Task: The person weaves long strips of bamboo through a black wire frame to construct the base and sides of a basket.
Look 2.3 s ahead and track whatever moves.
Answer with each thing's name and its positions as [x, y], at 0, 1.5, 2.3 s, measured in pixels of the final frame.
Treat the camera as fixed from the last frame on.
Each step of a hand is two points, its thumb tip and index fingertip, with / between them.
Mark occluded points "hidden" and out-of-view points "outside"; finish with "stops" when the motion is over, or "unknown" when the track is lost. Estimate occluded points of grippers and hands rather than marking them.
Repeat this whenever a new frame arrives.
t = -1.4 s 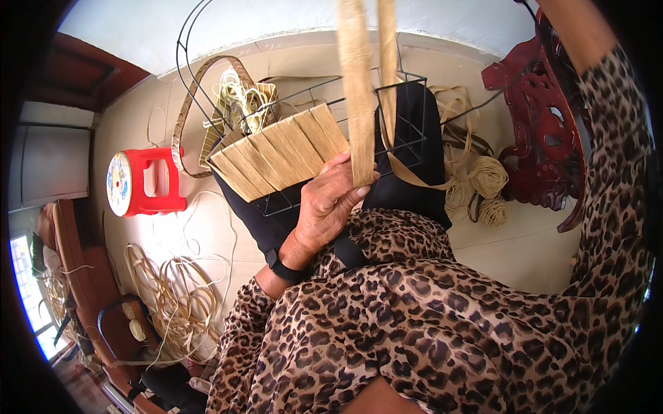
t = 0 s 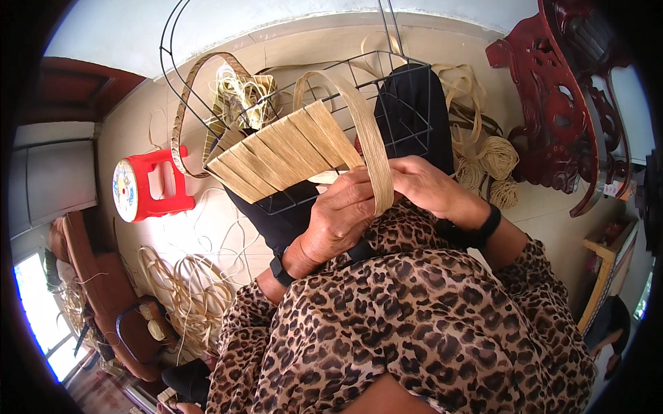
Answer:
black wire basket frame, partly woven: [316, 137] [285, 158] [292, 156]
long flat bamboo strip: [370, 140] [324, 154] [341, 159]
left hand: [386, 203]/[396, 191] [304, 186]/[329, 177] [298, 109]/[290, 110]
right hand: [381, 164]/[376, 178] [307, 209]/[314, 210] [318, 217]/[323, 214]

